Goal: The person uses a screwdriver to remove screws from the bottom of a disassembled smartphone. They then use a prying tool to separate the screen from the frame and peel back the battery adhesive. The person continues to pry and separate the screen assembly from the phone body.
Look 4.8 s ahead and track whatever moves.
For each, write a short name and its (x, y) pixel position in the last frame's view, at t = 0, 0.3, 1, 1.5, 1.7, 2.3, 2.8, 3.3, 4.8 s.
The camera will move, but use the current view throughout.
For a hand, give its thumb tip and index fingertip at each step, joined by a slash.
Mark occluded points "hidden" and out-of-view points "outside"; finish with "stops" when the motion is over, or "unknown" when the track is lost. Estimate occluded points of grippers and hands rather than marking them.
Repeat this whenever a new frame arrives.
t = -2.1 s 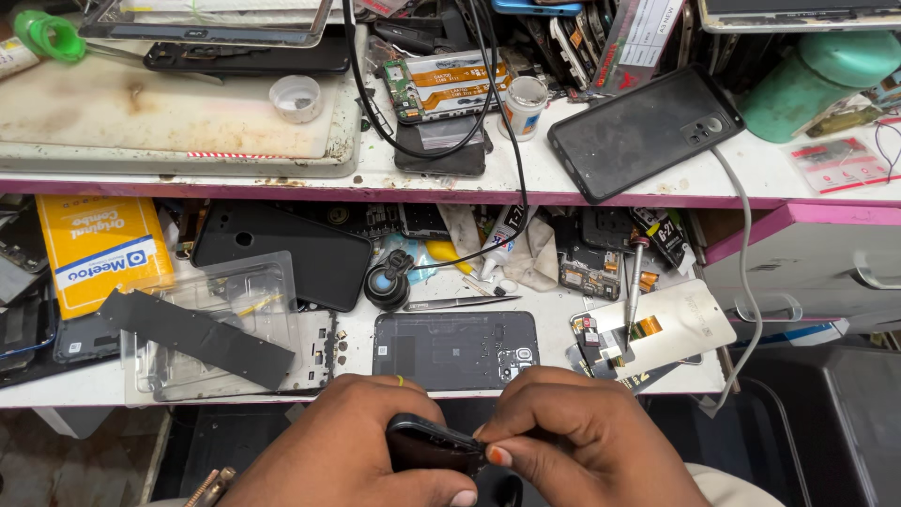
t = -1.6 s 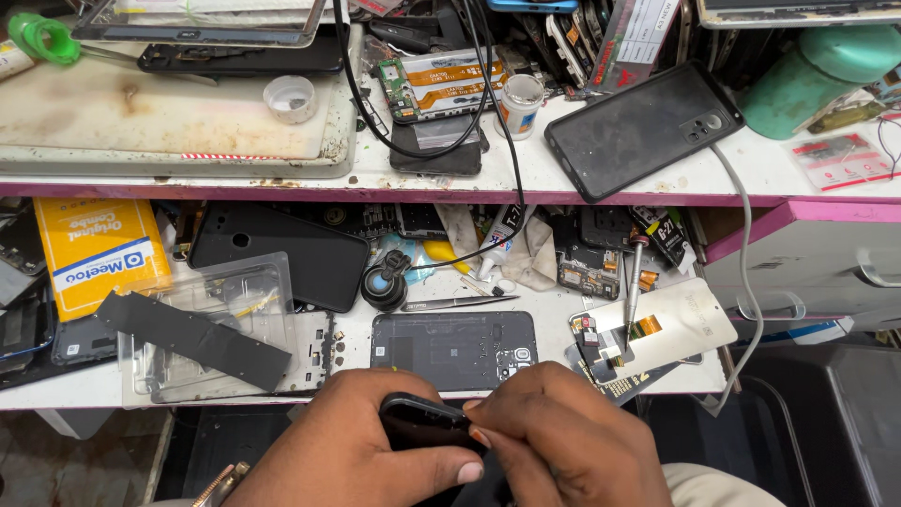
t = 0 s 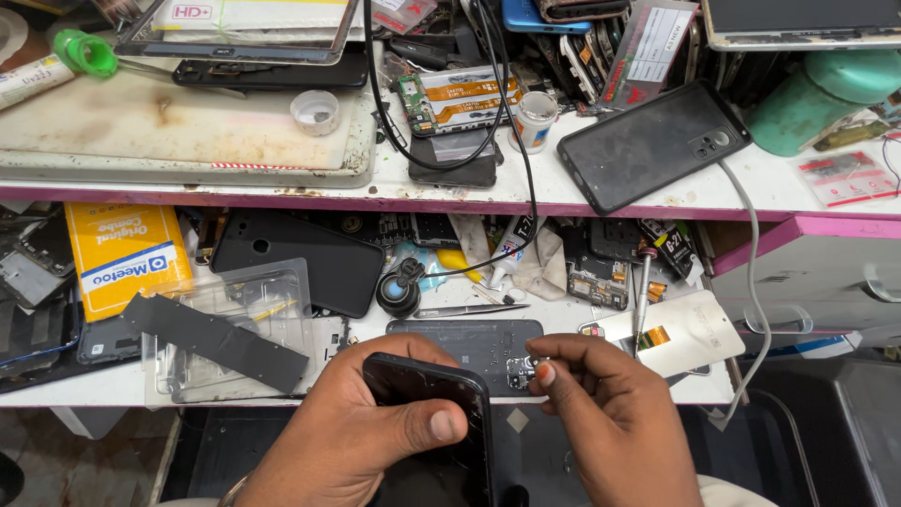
black smartphone with back cover removed: (434, 444) (391, 420) (307, 446) (307, 454) (318, 454) (389, 443) (404, 469) (400, 475) (525, 416)
small flat metal prying blade: (536, 362) (548, 357) (524, 385) (523, 385) (526, 382) hidden hidden hidden hidden
left hand: (457, 406)/(457, 392) (291, 332)/(396, 311) (193, 311)/(338, 326) (210, 305)/(349, 336) (230, 307)/(366, 347) (307, 326)/(394, 345) (331, 354)/(424, 390) (337, 356)/(426, 392) (479, 402)/(530, 351)
right hand: (542, 366)/(530, 348) (559, 366)/(538, 344) (537, 383)/(516, 372) (535, 385)/(517, 372) (536, 384)/(518, 370) (503, 478)/(488, 440) (469, 505)/(457, 467) outside/(443, 502) (506, 431)/(504, 406)

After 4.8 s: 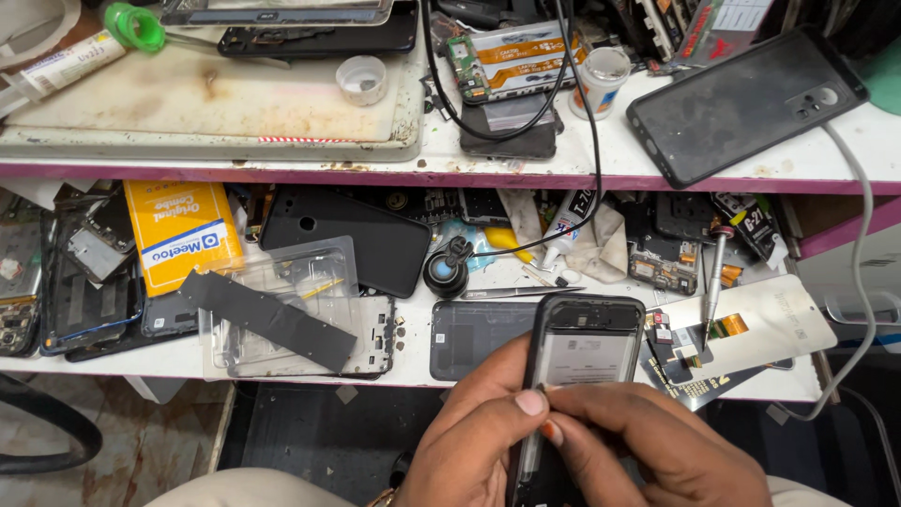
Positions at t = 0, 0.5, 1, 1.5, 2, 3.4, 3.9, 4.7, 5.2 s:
black smartphone with back cover removed: (580, 408) (578, 396) (607, 411) (613, 421) (610, 423) (567, 383) (535, 375) (551, 345) (436, 355)
small flat metal prying blade: hidden (523, 396) (543, 400) (543, 405) (538, 406) (524, 383) (664, 356) hidden hidden
left hand: (528, 393)/(586, 338) (521, 430)/(564, 320) (551, 437)/(610, 338) (562, 425)/(606, 348) (555, 425)/(600, 349) (531, 407)/(559, 315) (504, 355)/(514, 294) (521, 356)/(561, 298) (401, 328)/(426, 271)
right hand: (557, 422)/(555, 395) (577, 418)/(552, 386) (601, 424)/(686, 320) (635, 414)/(714, 302) (631, 417)/(707, 303) (549, 441)/(567, 430) (642, 395)/(662, 405) (663, 398)/(628, 384) (545, 465)/(543, 409)

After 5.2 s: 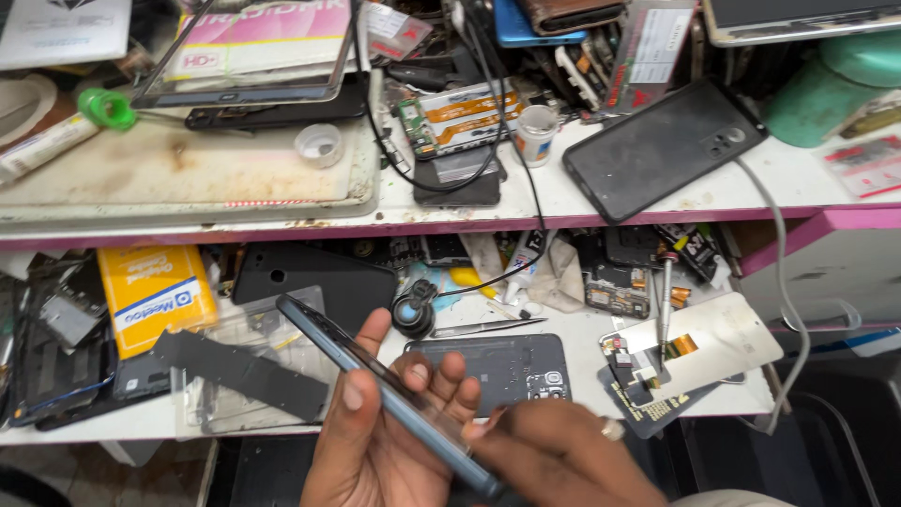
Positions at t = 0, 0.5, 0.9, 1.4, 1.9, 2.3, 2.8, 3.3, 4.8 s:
black smartphone with back cover removed: (391, 399) (368, 384) (381, 391) (386, 393) (384, 391) (387, 390) (384, 390) (371, 397) (352, 379)
small flat metal prying blade: hidden hidden (519, 450) (519, 445) (522, 443) (523, 442) (516, 437) hidden (491, 431)
left hand: (355, 377)/(382, 320) (332, 369)/(344, 344) (338, 363)/(362, 373) (352, 368)/(368, 376) (352, 366)/(369, 364) (358, 364)/(367, 362) (359, 357)/(358, 342) (376, 373)/(330, 341) (370, 361)/(315, 317)
right hand: (501, 496)/(493, 441) (555, 437)/(557, 406) (527, 465)/(534, 438) (528, 449)/(543, 441) (536, 445)/(549, 434) (534, 443)/(549, 435) (527, 444)/(540, 433) (504, 435)/(516, 439) (495, 430)/(508, 428)

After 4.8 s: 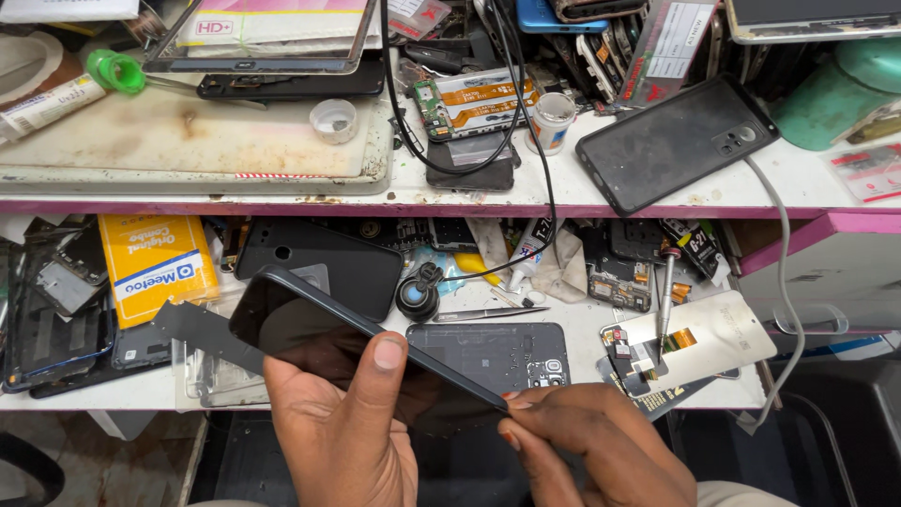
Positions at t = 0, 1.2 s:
black smartphone with back cover removed: (369, 355) (372, 376)
left hand: (391, 337)/(333, 290) (419, 351)/(338, 300)
right hand: (509, 413)/(524, 411) (502, 425)/(501, 416)

